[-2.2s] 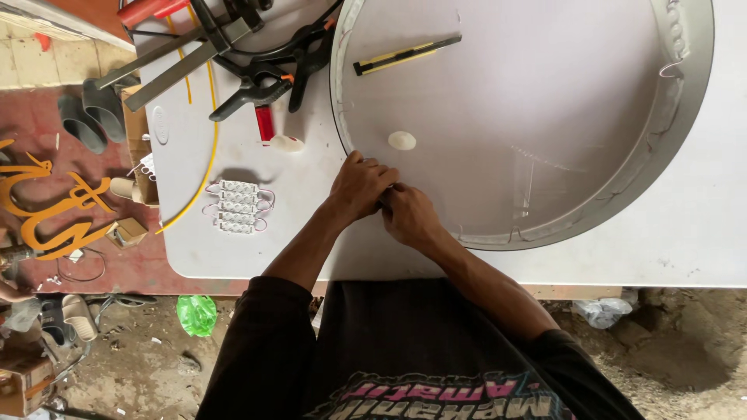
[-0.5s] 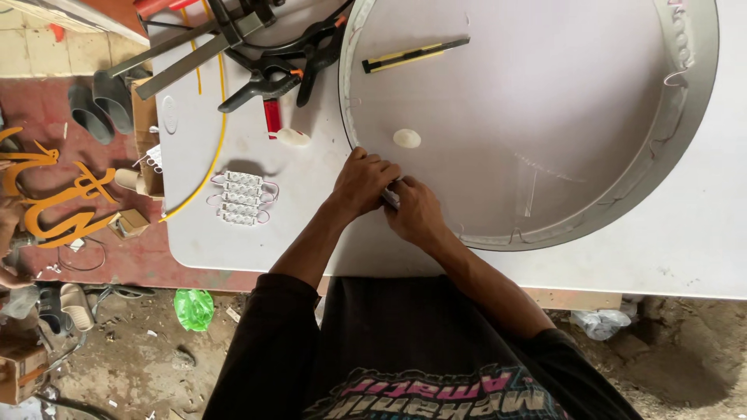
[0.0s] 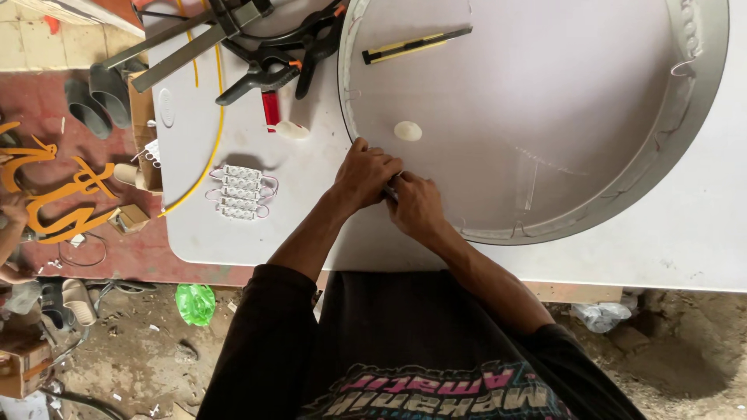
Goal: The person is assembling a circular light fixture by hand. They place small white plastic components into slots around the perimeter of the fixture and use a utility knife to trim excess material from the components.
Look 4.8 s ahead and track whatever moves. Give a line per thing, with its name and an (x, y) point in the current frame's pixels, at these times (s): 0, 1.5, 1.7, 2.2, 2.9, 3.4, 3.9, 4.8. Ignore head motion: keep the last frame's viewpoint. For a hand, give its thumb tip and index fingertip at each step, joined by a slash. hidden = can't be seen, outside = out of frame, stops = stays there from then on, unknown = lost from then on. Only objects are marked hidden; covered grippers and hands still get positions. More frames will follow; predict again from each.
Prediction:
small white glue bottle: (407, 131) (407, 131) (407, 131) (402, 94) (464, 149) (452, 174) (419, 164) (414, 171)
left hand: (387, 186)/(395, 169) (388, 190)/(354, 140) (372, 170)/(340, 122) (374, 111)/(375, 120) (389, 189)/(391, 148) (405, 218)/(407, 162) (382, 197)/(386, 140) (381, 197)/(386, 149)
right hand: (388, 195)/(391, 189) (388, 211)/(394, 191) (396, 187)/(400, 175) (394, 118)/(400, 84) (459, 179)/(457, 163) (453, 197)/(446, 179) (424, 182)/(418, 166) (422, 182)/(412, 175)

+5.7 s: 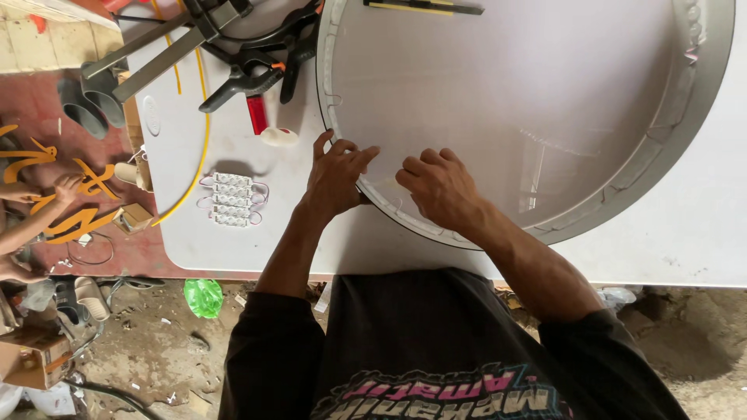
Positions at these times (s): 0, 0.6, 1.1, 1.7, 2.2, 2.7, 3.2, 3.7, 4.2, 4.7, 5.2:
round light fixture with grey rim: (523, 90) (524, 90) (524, 92) (523, 95) (524, 95) (526, 90) (525, 96) (527, 94) (528, 91) (526, 83) (523, 69)
small white glue bottle: (404, 183) (403, 187) (451, 174) (396, 133) (384, 126) stops
left hand: (373, 200)/(377, 153) (374, 195)/(378, 153) (376, 199)/(381, 181) (375, 195)/(379, 178) (375, 189)/(380, 175) (385, 190)/(372, 177) (387, 185)/(382, 171) (381, 187)/(380, 176) (378, 190)/(384, 175) (366, 166)/(381, 160) (358, 165)/(362, 143)
right hand: (416, 188)/(408, 183) (410, 196)/(406, 185) (454, 188)/(449, 168) (392, 142)/(396, 122) (390, 189)/(397, 168) (391, 216)/(375, 191) (393, 216)/(375, 195) (392, 213)/(376, 195) (392, 214)/(383, 198) (380, 201)/(374, 186) (362, 175)/(364, 168)

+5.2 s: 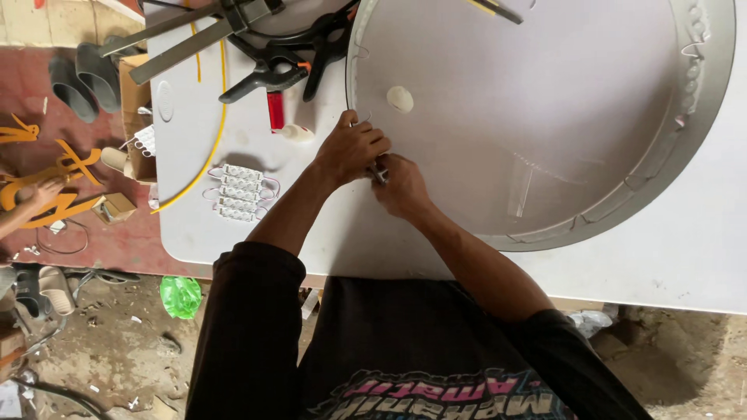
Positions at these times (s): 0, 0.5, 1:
left hand: (371, 170)/(379, 148) (379, 148)/(381, 147) (381, 146)/(382, 147)

